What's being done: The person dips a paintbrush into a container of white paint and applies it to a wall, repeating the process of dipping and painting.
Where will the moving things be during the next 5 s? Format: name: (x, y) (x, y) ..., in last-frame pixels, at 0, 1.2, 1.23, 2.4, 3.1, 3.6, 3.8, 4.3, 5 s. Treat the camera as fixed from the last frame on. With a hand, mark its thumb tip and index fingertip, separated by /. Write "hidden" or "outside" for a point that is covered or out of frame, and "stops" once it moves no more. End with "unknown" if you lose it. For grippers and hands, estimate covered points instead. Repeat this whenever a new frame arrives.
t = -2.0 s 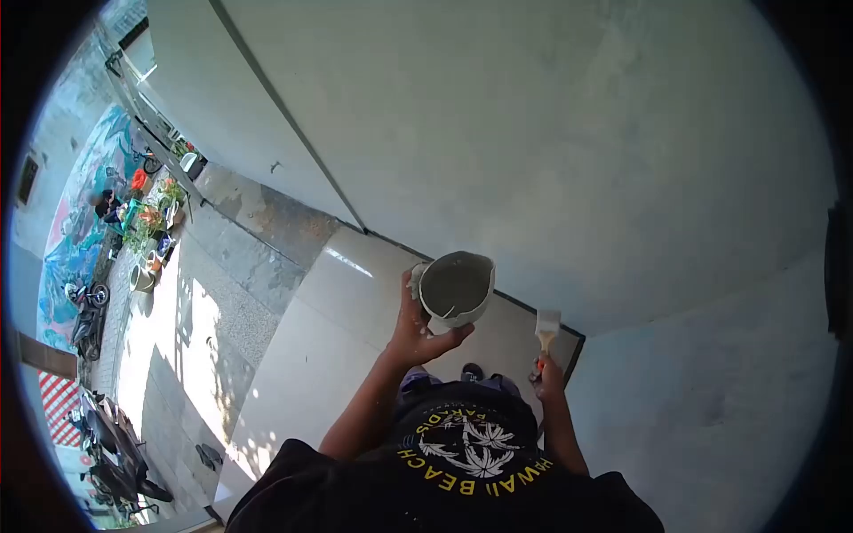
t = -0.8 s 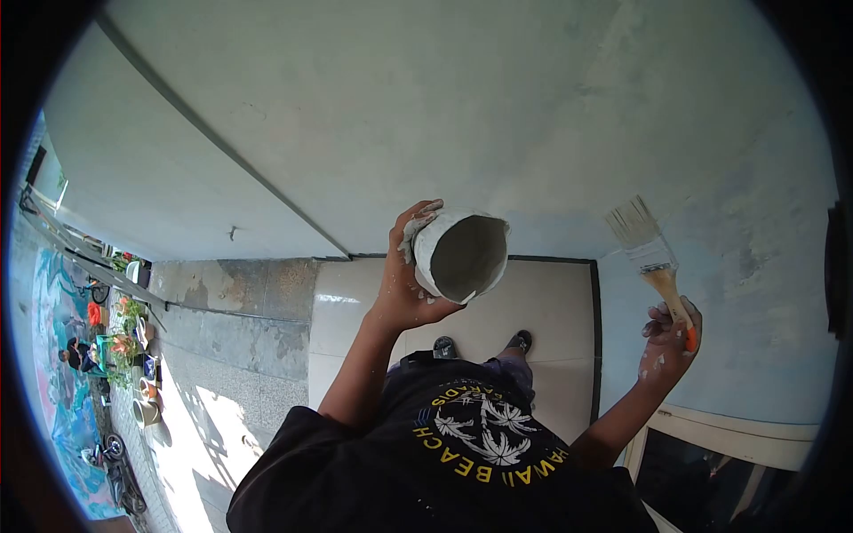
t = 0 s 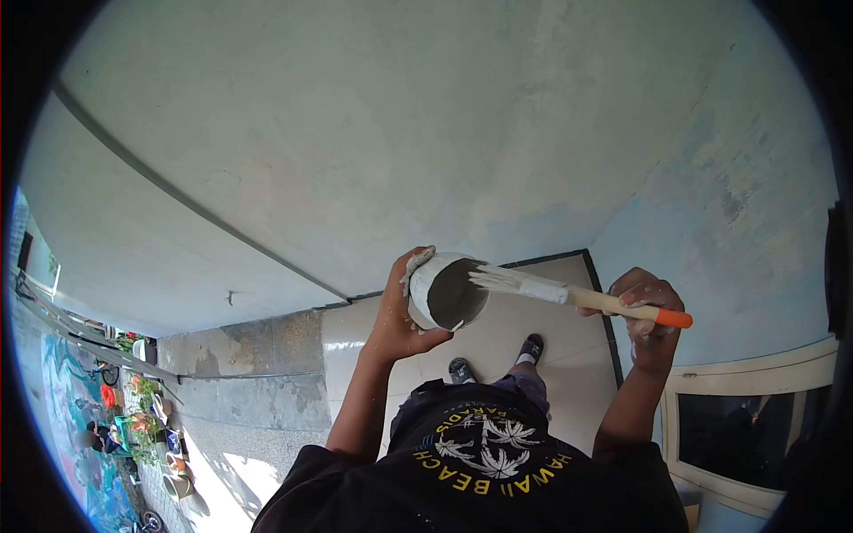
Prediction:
paint-coated plastic container: (446, 292) (464, 219) (465, 217) (454, 190) (444, 176) (467, 187) (473, 178) (542, 153) (559, 155)
wooden paintbrush with orange tip: (576, 296) (568, 293) (564, 289) (568, 264) (554, 201) (539, 183) (561, 154) (661, 96) (684, 105)
left hand: (456, 327)/(429, 252) (480, 279)/(446, 165) (481, 278)/(445, 166) (477, 247)/(432, 152) (469, 229)/(437, 145) (458, 241)/(471, 152) (462, 231)/(477, 155) (519, 186)/(536, 131) (590, 153)/(582, 135)
right hand: (646, 326)/(633, 287) (584, 350)/(590, 340) (581, 348)/(585, 338) (578, 345)/(588, 320) (567, 279)/(580, 262) (584, 240)/(561, 223) (605, 227)/(599, 208) (695, 137)/(691, 101) (710, 137)/(713, 117)

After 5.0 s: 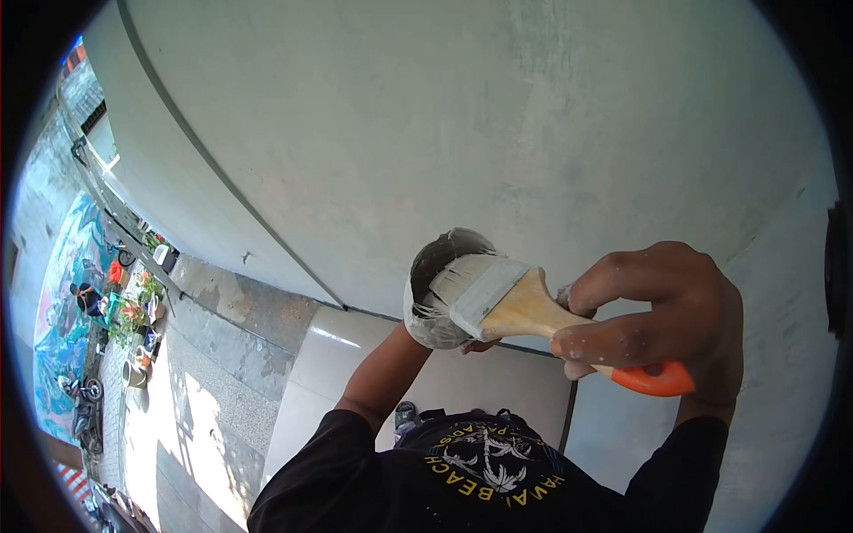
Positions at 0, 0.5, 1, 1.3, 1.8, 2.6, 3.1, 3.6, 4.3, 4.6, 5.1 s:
paint-coated plastic container: (449, 289) (481, 293) (495, 304) (502, 313) (411, 280) (343, 217) (347, 221) (353, 233) (358, 233) (353, 237) (381, 245)
wooden paintbrush with orange tip: (530, 310) (528, 301) (578, 310) (594, 307) (554, 323) (535, 223) (531, 270) (540, 242) (556, 244) (561, 225) (552, 228)
left hand: (476, 301)/(508, 272) (502, 274)/(520, 263) (479, 256)/(551, 298) (544, 313)/(552, 305) (371, 301)/(438, 260) (311, 223)/(372, 207) (309, 225)/(380, 213) (320, 237)/(387, 222) (327, 234)/(389, 225) (319, 252)/(381, 222) (361, 267)/(391, 214)
right hand: (573, 368)/(563, 351) (571, 345)/(544, 340) (608, 354)/(608, 342) (619, 351)/(624, 328) (572, 342)/(566, 337) (526, 240)/(542, 241) (537, 279)/(544, 285) (540, 256)/(547, 265) (552, 262)/(554, 261) (569, 234)/(592, 228) (547, 240)/(532, 262)

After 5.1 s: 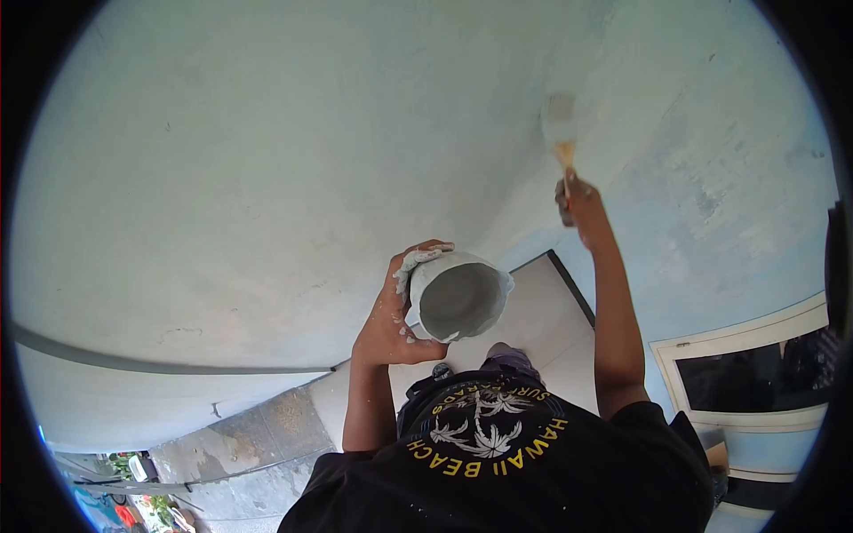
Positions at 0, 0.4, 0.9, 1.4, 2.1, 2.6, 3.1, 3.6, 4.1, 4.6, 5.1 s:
paint-coated plastic container: (456, 296) (438, 292) (425, 288) (427, 285) (436, 293) (441, 307) (442, 302) (443, 297) (447, 302) (430, 303) (412, 306)
wooden paintbrush with orange tip: (565, 153) (603, 111) (543, 227) (581, 92) (664, 10) (520, 241) (520, 220) (520, 198) (599, 57) (500, 172) (498, 310)
left hand: (447, 338)/(436, 253) (444, 331)/(427, 250) (438, 330)/(412, 261) (432, 328)/(411, 260) (445, 340)/(418, 269) (442, 350)/(428, 281) (441, 346)/(428, 274) (448, 339)/(429, 276) (452, 348)/(435, 280) (441, 343)/(412, 285) (440, 340)/(401, 305)
right hand: (571, 168)/(560, 195) (625, 116)/(617, 137) (551, 228)/(552, 250) (599, 114)/(589, 144) (688, 36)/(667, 51) (525, 236)/(528, 257) outside (522, 213)/(522, 234) (624, 55)/(620, 84) (503, 193)/(498, 212) (505, 313)/(506, 321)

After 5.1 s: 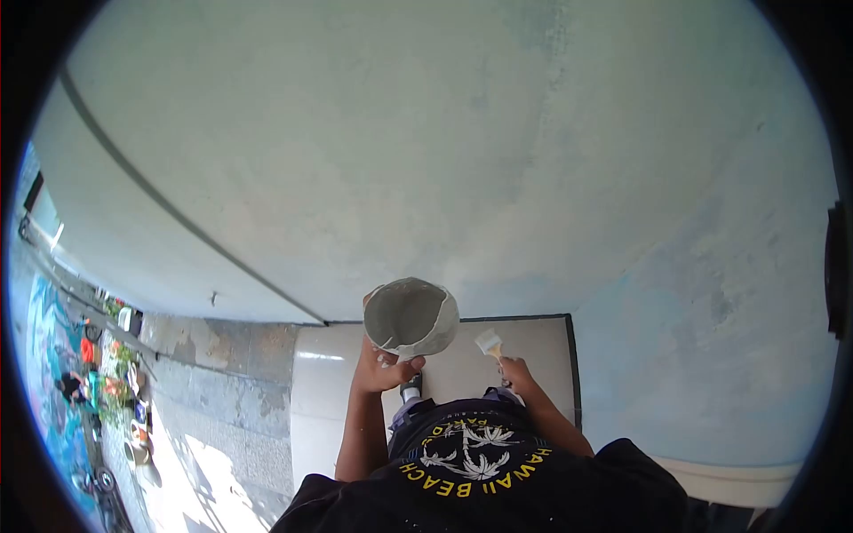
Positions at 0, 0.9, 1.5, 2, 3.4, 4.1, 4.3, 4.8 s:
paint-coated plastic container: (411, 318) (380, 317) (401, 317) (470, 307) (374, 302) (364, 328) (366, 323) (361, 320)
wooden paintbrush with orange tip: (494, 352) (541, 173) (560, 348) (572, 328) (543, 151) (525, 263) (639, 206) (512, 281)
left hand: (418, 361)/(403, 312) (411, 369)/(337, 296) (429, 380)/(342, 274) (497, 373)/(426, 243) (393, 345)/(341, 286) (372, 363)/(349, 302) (372, 361)/(349, 300) (368, 357)/(345, 301)
right hand: (499, 358)/(496, 366) (610, 150)/(583, 141) (641, 428)/(668, 306) (567, 364)/(558, 314) (534, 187)/(552, 188) (523, 283)/(535, 283) (627, 236)/(643, 235) (510, 292)/(516, 295)

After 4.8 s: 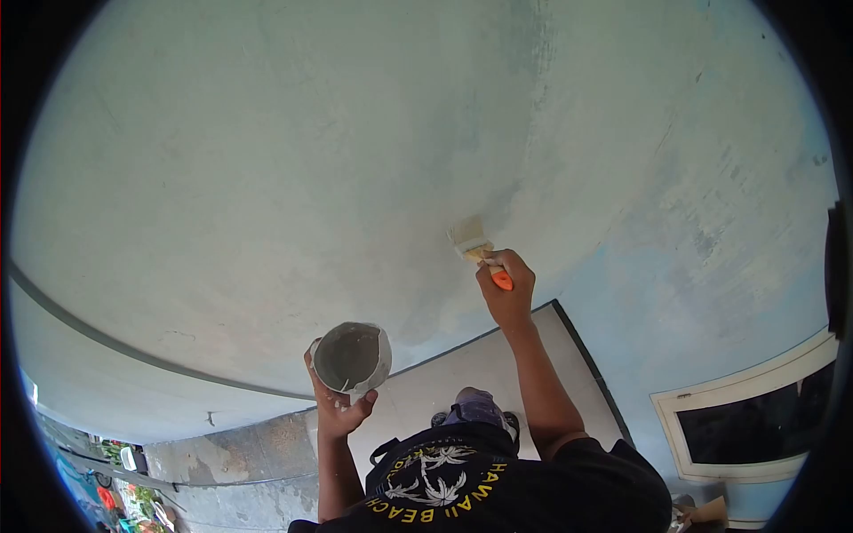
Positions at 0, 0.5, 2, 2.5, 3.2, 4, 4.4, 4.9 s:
paint-coated plastic container: (350, 360) (349, 358) (384, 338) (386, 337) (395, 353) (391, 341) (379, 331) (374, 334)
wooden paintbrush with orange tip: (481, 253) (527, 23) (564, 280) (451, 373) (434, 369) (482, 346) (544, 240) (548, 173)
left hand: (372, 394)/(329, 349) (371, 389)/(331, 351) (400, 373)/(352, 307) (411, 375)/(357, 301) (415, 390)/(358, 320) (415, 375)/(355, 311) (403, 368)/(346, 315) (398, 369)/(342, 320)
right hand: (486, 265)/(493, 264) (544, 36)/(553, 39) (631, 282)/(614, 280) (475, 443)/(525, 402) (461, 382)/(485, 374) (555, 363)/(543, 349) (583, 262)/(580, 263) (564, 191)/(567, 202)

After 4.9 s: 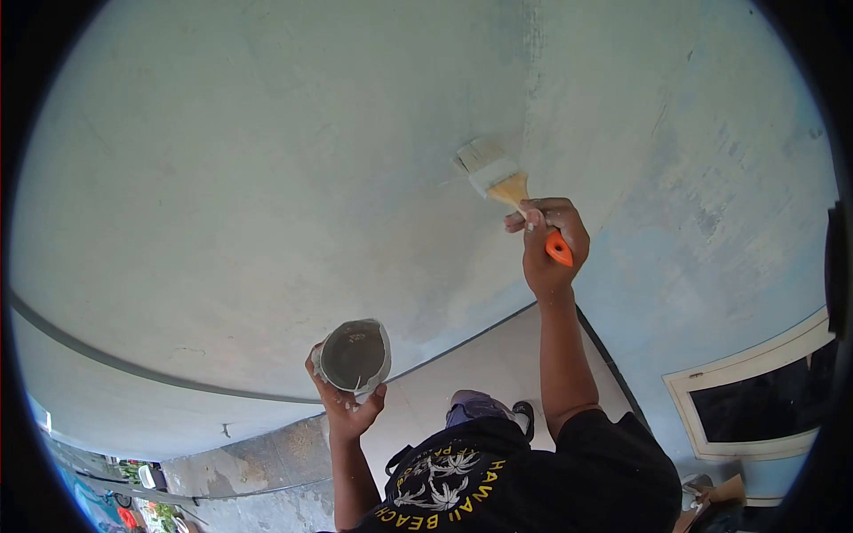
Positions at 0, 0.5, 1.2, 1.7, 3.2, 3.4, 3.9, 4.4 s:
wooden paintbrush with orange tip: (510, 192) (505, 187) (486, 182) (509, 196) (485, 204) (490, 223) (488, 113) (473, 186)
right hand: (528, 210)/(532, 221) (524, 201)/(520, 203) (515, 188)/(514, 200) (528, 208)/(524, 217) (502, 212)/(501, 222) (496, 196)/(513, 217) (518, 138)/(513, 144) (477, 161)/(492, 180)

